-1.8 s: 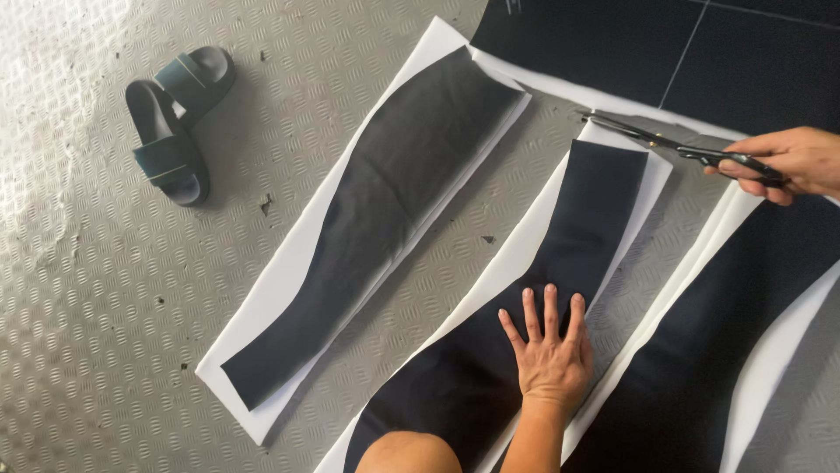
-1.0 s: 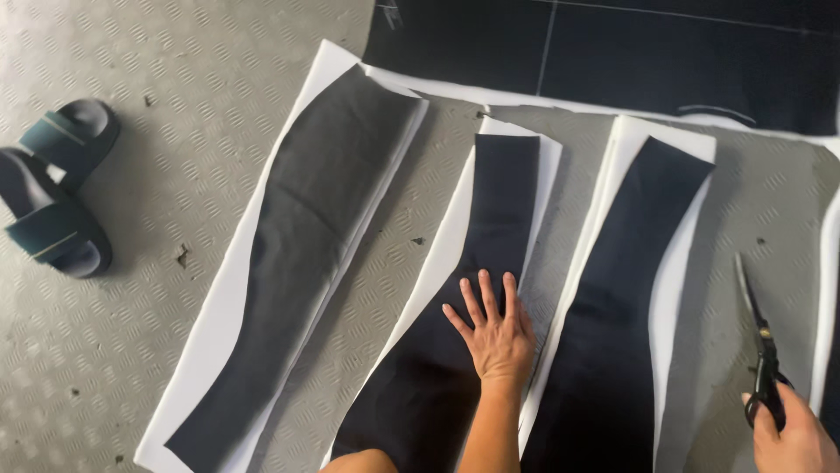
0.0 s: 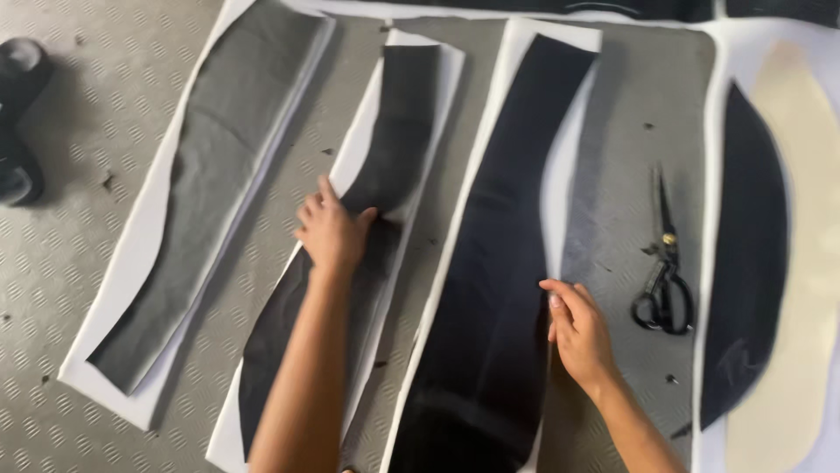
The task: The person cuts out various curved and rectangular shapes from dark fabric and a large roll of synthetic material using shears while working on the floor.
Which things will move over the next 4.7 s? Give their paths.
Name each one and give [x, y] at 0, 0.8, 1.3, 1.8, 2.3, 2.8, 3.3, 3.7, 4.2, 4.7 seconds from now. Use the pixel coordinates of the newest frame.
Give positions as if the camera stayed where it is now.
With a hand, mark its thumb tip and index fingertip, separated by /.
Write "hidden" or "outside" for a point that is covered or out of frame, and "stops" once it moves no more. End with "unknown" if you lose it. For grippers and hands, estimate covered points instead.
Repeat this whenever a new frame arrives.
navy curved panel on white foam: [361, 250] [530, 343] [544, 286] [550, 277] [552, 272] [520, 260] stops
dark grey curved panel on white foam: [210, 197] [210, 197] [210, 197] [210, 197] [210, 197] [226, 227] [257, 239] [325, 248] [311, 259] [323, 312]
left hand: [372, 207]/[327, 178] [417, 390]/[409, 286] [371, 427]/[375, 357] [462, 445]/[436, 369] [383, 363]/[372, 343] [204, 346]/[185, 288] [262, 347]/[262, 301] [282, 320]/[225, 289] [262, 348]/[267, 324] [310, 440]/[302, 400]
right hand: [554, 299]/[542, 287] [547, 303]/[542, 232] [612, 171]/[626, 127] [595, 149]/[617, 128] [574, 285]/[624, 248] [599, 281]/[604, 278] [595, 300]/[607, 293] [615, 285]/[623, 285] [369, 313]/[393, 282] [299, 267]/[294, 239]

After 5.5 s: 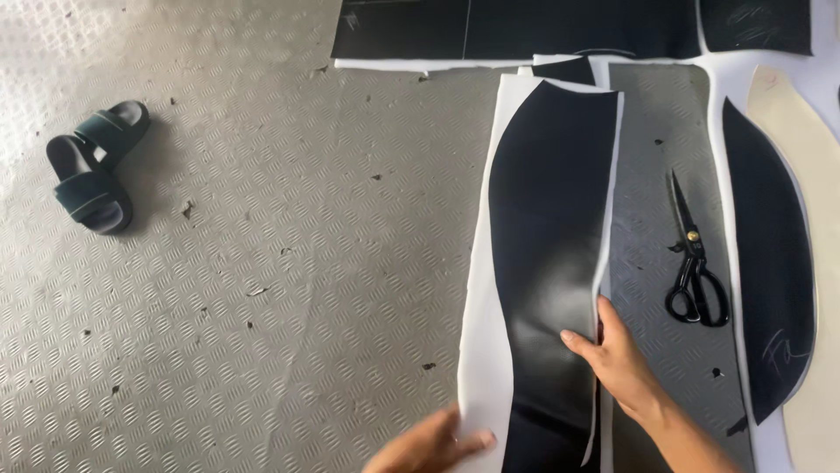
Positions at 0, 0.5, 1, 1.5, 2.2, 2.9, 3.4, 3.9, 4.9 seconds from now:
black tailor's shears: [693, 255] [693, 255] [693, 255] [693, 255] [693, 255] [642, 237] [673, 231] [690, 256] [720, 115]
dark grey curved panel on white foam: [545, 282] [605, 408] [585, 300] [561, 289] [489, 293] [300, 271] [265, 263] [270, 223] [270, 223]
left hand: [486, 436]/[467, 398] [504, 369]/[535, 333] [520, 367]/[506, 332] [507, 366]/[489, 325] [476, 353]/[456, 331] [274, 319]/[267, 306] [242, 318]/[203, 289] [392, 243]/[387, 200] [427, 120]/[425, 93]
right hand: [566, 330]/[573, 299] [787, 437]/[714, 398] [598, 213]/[547, 182] [600, 269]/[640, 238] [513, 301]/[537, 275] [621, 277]/[652, 254] [630, 282]/[657, 275] [637, 303]/[636, 316] [744, 186]/[715, 194]

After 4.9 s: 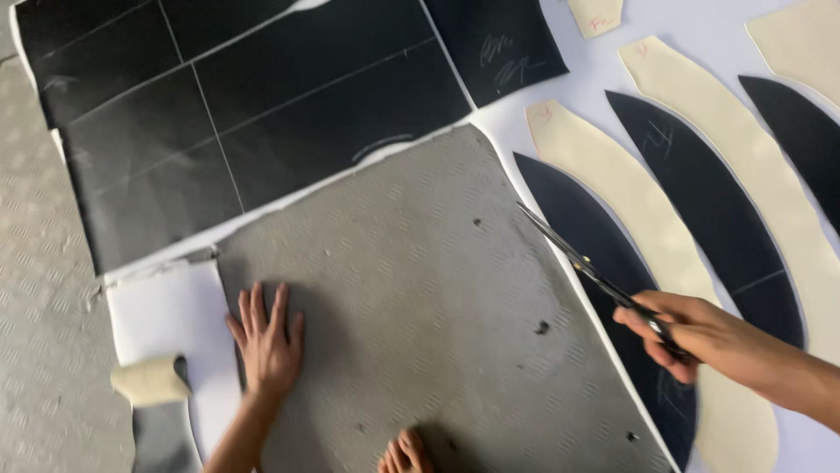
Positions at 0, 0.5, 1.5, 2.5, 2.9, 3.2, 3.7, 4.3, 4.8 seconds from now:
black tailor's shears: [601, 280] [542, 236] [504, 214] [488, 215] [476, 180] [473, 161] [470, 142] [456, 106] [449, 87]
left hand: [298, 316]/[282, 285] [272, 342]/[261, 312] [252, 209]/[271, 198] [441, 148]/[438, 127] [439, 147]/[436, 129] [437, 145]/[434, 128] [436, 137]/[431, 120] [433, 140]/[428, 122] [431, 135]/[425, 115]
right hand: [648, 326]/[622, 325] [551, 238]/[552, 265] [523, 259]/[510, 275] [498, 265]/[493, 272] [487, 230]/[478, 239] [483, 201]/[474, 221] [482, 181]/[470, 202] [467, 150]/[474, 171] [460, 134]/[464, 153]

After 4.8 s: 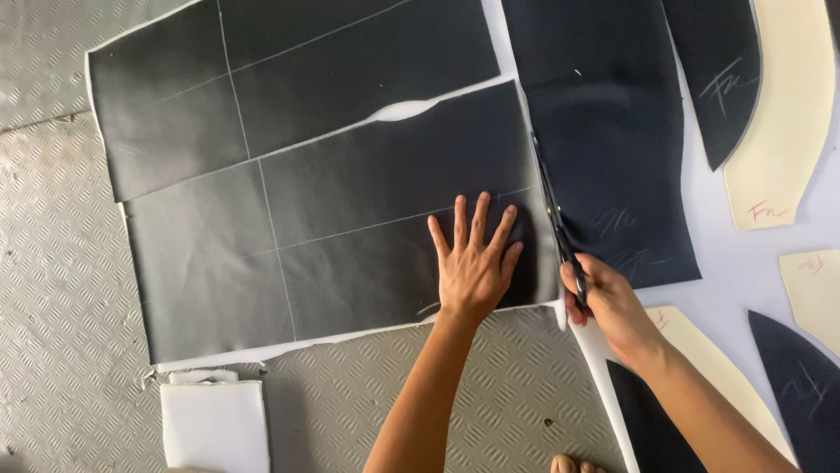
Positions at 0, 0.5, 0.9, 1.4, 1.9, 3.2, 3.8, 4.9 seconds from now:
black tailor's shears: [558, 226] [549, 183] [540, 138] [526, 114] [519, 91] [490, 22] outside outside
left hand: [520, 245]/[511, 206] [518, 240]/[509, 202] [519, 233]/[508, 194] [482, 113]/[465, 77] [476, 112]/[458, 75] [476, 117]/[460, 81] [474, 115]/[457, 81] [469, 104]/[448, 67]
right hand: [564, 266]/[569, 291] [563, 219]/[549, 226] [552, 174]/[540, 185] [535, 144]/[538, 170] [530, 126]/[522, 143] [500, 50]/[487, 75] [481, 14]/[473, 37] outside

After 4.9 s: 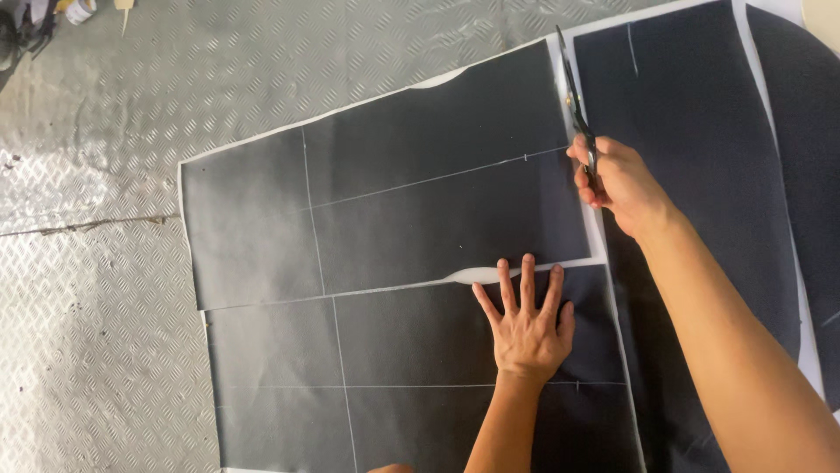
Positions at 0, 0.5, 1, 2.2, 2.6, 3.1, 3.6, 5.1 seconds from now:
black tailor's shears: [577, 116] [621, 262] [643, 373] outside outside [831, 424] [734, 384] [614, 314]
black rectangular chalk-lined sheet on foam: [396, 289] [396, 289] [399, 294] [374, 334] [389, 352] [414, 305] stops
left hand: [568, 305]/[555, 265] [574, 292]/[558, 252] [586, 315]/[571, 275] [439, 443]/[417, 403] [440, 463]/[421, 424] [434, 455]/[414, 418] [534, 398]/[506, 356] [529, 361]/[512, 341]
right hand: [579, 143]/[570, 155] [627, 336]/[611, 312] [628, 434]/[620, 401] outside/[632, 470] outside outside [799, 451]/[766, 439] [676, 332]/[663, 334]

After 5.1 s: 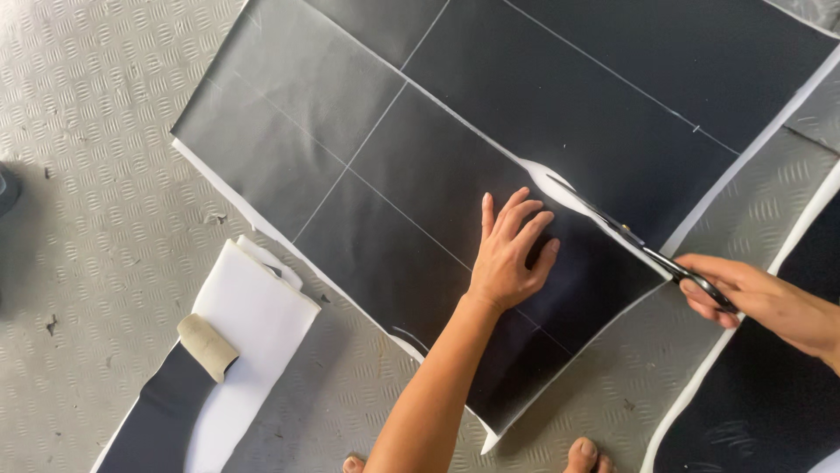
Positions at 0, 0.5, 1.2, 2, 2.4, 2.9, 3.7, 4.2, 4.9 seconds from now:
black tailor's shears: [640, 246] [618, 228] [596, 213] [534, 158] [499, 133] [470, 100] [410, 56] [349, 16] outside
left hand: [554, 245]/[550, 218] [479, 184]/[462, 147] [477, 183]/[463, 145] [484, 179]/[466, 137] [484, 180]/[465, 138] [484, 174]/[464, 130] [484, 167]/[464, 121] stops
right hand: [691, 287]/[670, 283] [667, 272]/[649, 266] [628, 247]/[616, 246] [577, 197]/[561, 197] [540, 173]/[532, 178] [505, 134]/[495, 140] [440, 79]/[434, 92] [385, 42]/[389, 63] outside/[333, 22]

